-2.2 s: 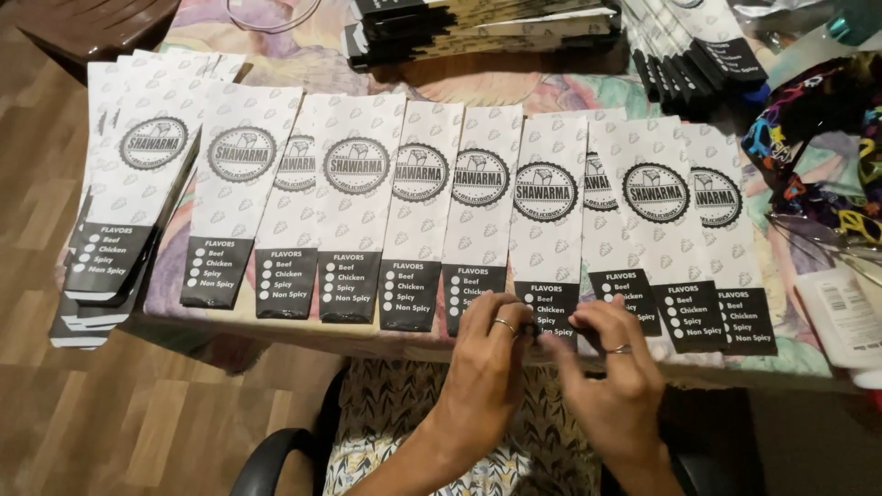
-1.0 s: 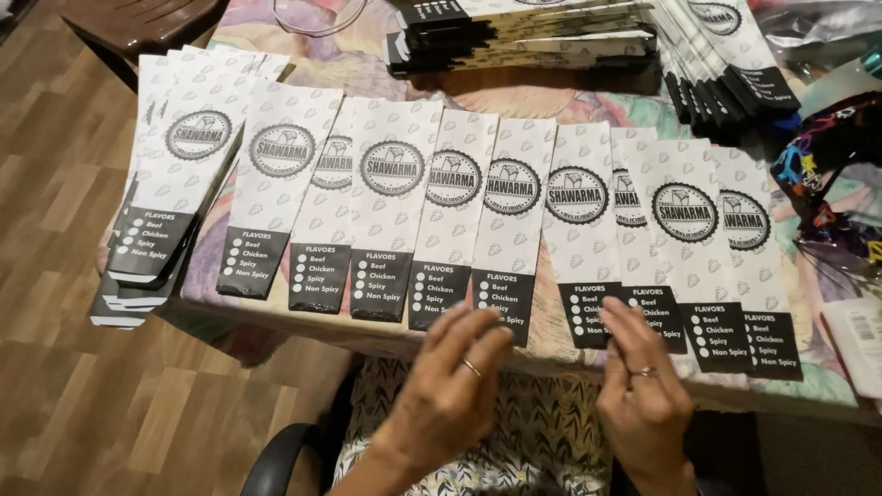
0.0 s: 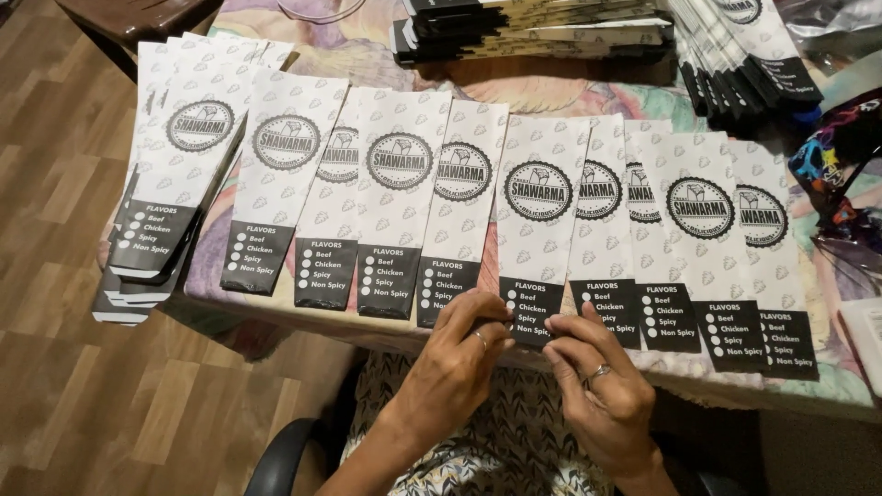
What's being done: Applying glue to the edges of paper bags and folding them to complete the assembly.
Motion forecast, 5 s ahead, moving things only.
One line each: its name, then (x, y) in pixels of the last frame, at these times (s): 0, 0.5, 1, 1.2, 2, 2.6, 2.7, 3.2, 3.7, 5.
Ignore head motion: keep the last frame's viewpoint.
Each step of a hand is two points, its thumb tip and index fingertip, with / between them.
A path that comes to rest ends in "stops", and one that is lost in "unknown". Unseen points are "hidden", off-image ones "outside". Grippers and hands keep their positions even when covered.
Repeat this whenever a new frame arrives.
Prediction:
white and black shawarma paper bag: (458, 214) (458, 214) (458, 214) (458, 214) (480, 219) (487, 228) (488, 229) stops
white and black shawarma paper bag: (536, 230) (535, 231) (535, 234) (534, 231) (556, 230) (567, 239) stops
left hand: (516, 343)/(507, 338) (505, 338)/(506, 326) (518, 329)/(508, 306) (511, 335)/(507, 313) (519, 347)/(503, 312) (458, 347)/(465, 331) (454, 344)/(461, 336) (460, 339)/(458, 339) (464, 333)/(460, 320) (440, 309)/(425, 279)
right hand: (545, 351)/(546, 341) (532, 341)/(548, 320) (549, 345)/(551, 324) (542, 343)/(548, 318) (562, 344)/(566, 316) (499, 358)/(499, 333) (499, 357)/(499, 335) (502, 347)/(502, 337) (493, 333)/(501, 319) (508, 351)/(490, 318)

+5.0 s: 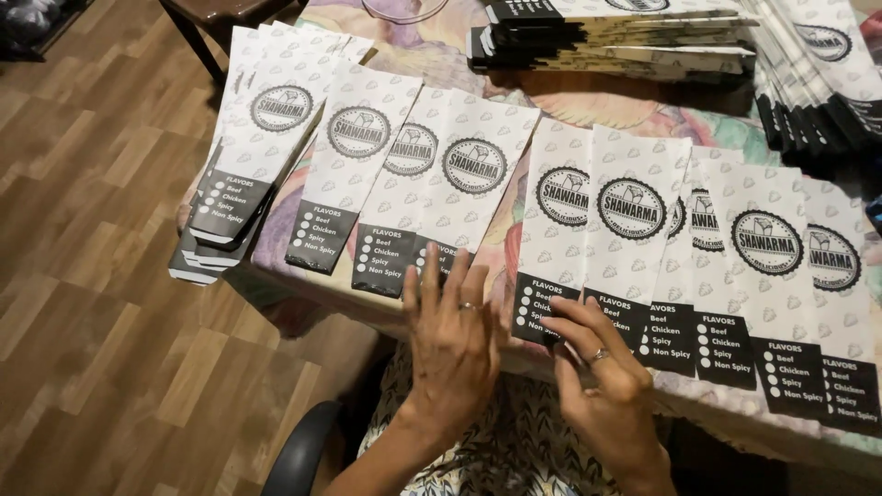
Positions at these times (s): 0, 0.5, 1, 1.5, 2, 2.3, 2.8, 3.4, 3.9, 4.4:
white and black shawarma paper bag: (398, 190) (398, 190) (398, 190) (398, 190) (398, 190) (398, 190) (398, 190) (454, 207) (477, 206) (472, 209)
white and black shawarma paper bag: (462, 201) (519, 215) (512, 218) (512, 214) (514, 211) (516, 215) (521, 226) (544, 233) stops
white and black shawarma paper bag: (555, 231) (589, 237) stops
left hand: (498, 302)/(488, 271) (513, 351)/(510, 303) (478, 336)/(478, 315) (475, 322)/(476, 314) (471, 318)/(474, 308) (466, 317)/(478, 303) (459, 323)/(480, 301) (454, 303)/(456, 258) (472, 330)/(471, 281) (422, 323)/(433, 303)
right hand: (559, 352)/(548, 316) (561, 351)/(557, 325) (508, 343)/(510, 324) (514, 335)/(515, 323) (502, 318)/(515, 305) (518, 331)/(517, 310) (519, 333)/(520, 311) (535, 340)/(532, 305) (478, 344)/(471, 304) (462, 337)/(464, 310)

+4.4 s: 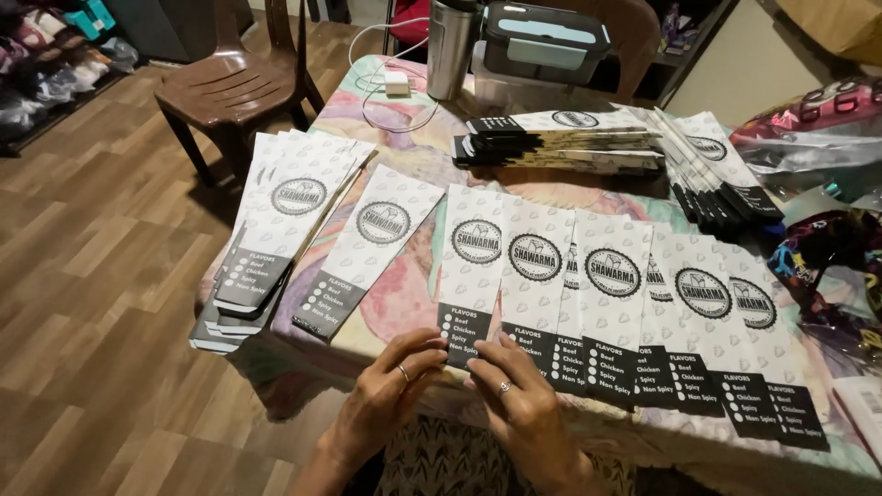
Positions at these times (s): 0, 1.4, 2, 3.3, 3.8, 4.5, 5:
white and black shawarma paper bag: (365, 251) (365, 251) (365, 251) (427, 269) (417, 278) stops
white and black shawarma paper bag: (471, 273) (469, 275) (467, 277) (499, 280) stops
left hand: (435, 373)/(444, 353) (439, 357)/(443, 338) (442, 352)/(429, 321) (483, 383)/(460, 311) (404, 364)/(405, 345) (409, 352)/(402, 340) (396, 350)/(402, 329)
right hand: (468, 386)/(469, 360) (464, 363)/(470, 352) (471, 372)/(472, 359) (514, 381)/(493, 347) (435, 379)/(430, 353) (439, 362)/(443, 362) (439, 365)/(436, 347)

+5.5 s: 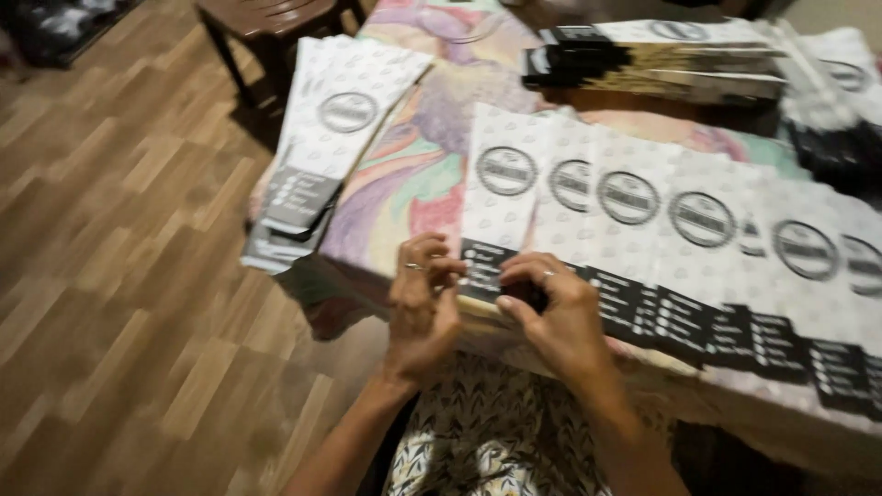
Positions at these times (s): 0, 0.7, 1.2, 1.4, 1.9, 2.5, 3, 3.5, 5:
bunch of shawarma paper bags: hidden (727, 255) (684, 248) (673, 243) (667, 256) (661, 252) (680, 259) (666, 193) (634, 196)
left hand: (451, 282)/(453, 259) (528, 230)/(484, 168) (626, 225)/(569, 177) (678, 230)/(602, 194) (677, 254)/(623, 266) (688, 268)/(638, 239) (666, 266)/(622, 231) (644, 175)/(623, 183) (601, 192)/(579, 163)
right hand: (498, 304)/(498, 284) (826, 325)/outside (773, 276)/(838, 252) (694, 266)/(754, 235) (693, 266)/(758, 238) (666, 252)/(726, 229) (688, 268)/(780, 157) (761, 220)/(762, 83) (766, 266)/(848, 223)

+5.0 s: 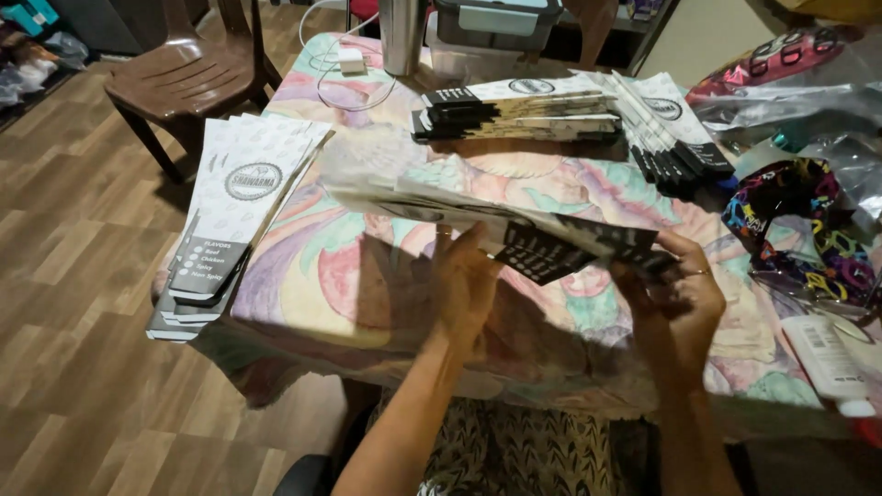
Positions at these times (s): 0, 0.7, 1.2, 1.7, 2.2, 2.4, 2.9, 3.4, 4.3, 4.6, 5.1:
bunch of shawarma paper bags: (503, 227) (536, 237) (543, 255) (517, 256) (518, 263) (521, 260) (514, 262) (515, 263) (518, 260) (522, 256) (517, 262)
left hand: (480, 227)/(459, 204) (450, 271)/(423, 232) (462, 272)/(415, 216) (461, 270)/(413, 215) (464, 273)/(423, 220) (464, 274)/(425, 217) (464, 277)/(431, 221) (467, 278)/(436, 221) (475, 267)/(444, 213) (478, 265)/(445, 213) (475, 277)/(440, 219)
right hand: (607, 271)/(654, 228) (605, 280)/(634, 269) (653, 256)/(669, 250) (644, 258)/(643, 228) (700, 264)/(727, 242) (663, 270)/(674, 250) (693, 254)/(657, 224) (637, 295)/(637, 281) (648, 292)/(658, 263) (645, 285)/(657, 274) (644, 295)/(654, 273)

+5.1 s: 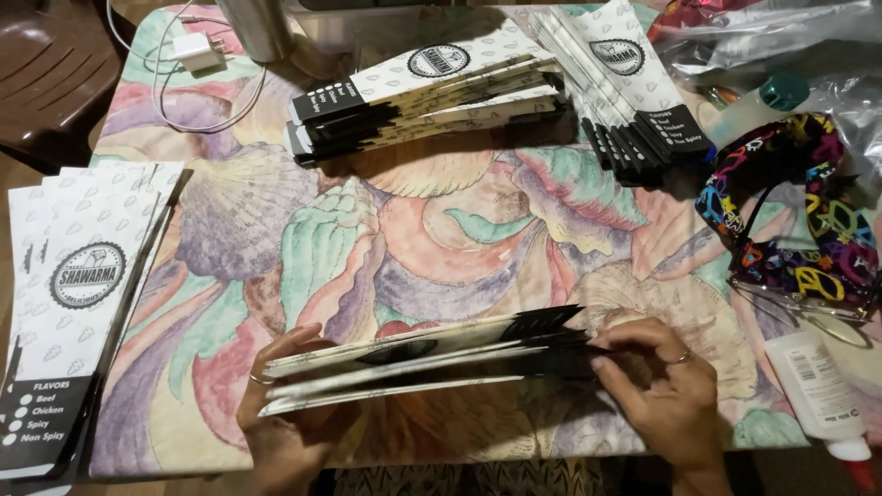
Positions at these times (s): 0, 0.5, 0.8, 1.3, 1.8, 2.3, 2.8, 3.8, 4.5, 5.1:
right hand: (594, 366)/(605, 340) (572, 368)/(593, 328) (590, 372)/(594, 340) (596, 355)/(595, 335) (570, 369)/(574, 359) (567, 370)/(575, 358) (558, 389)/(580, 343) (594, 347)/(595, 332) (599, 355)/(596, 335) (616, 350)/(601, 330)

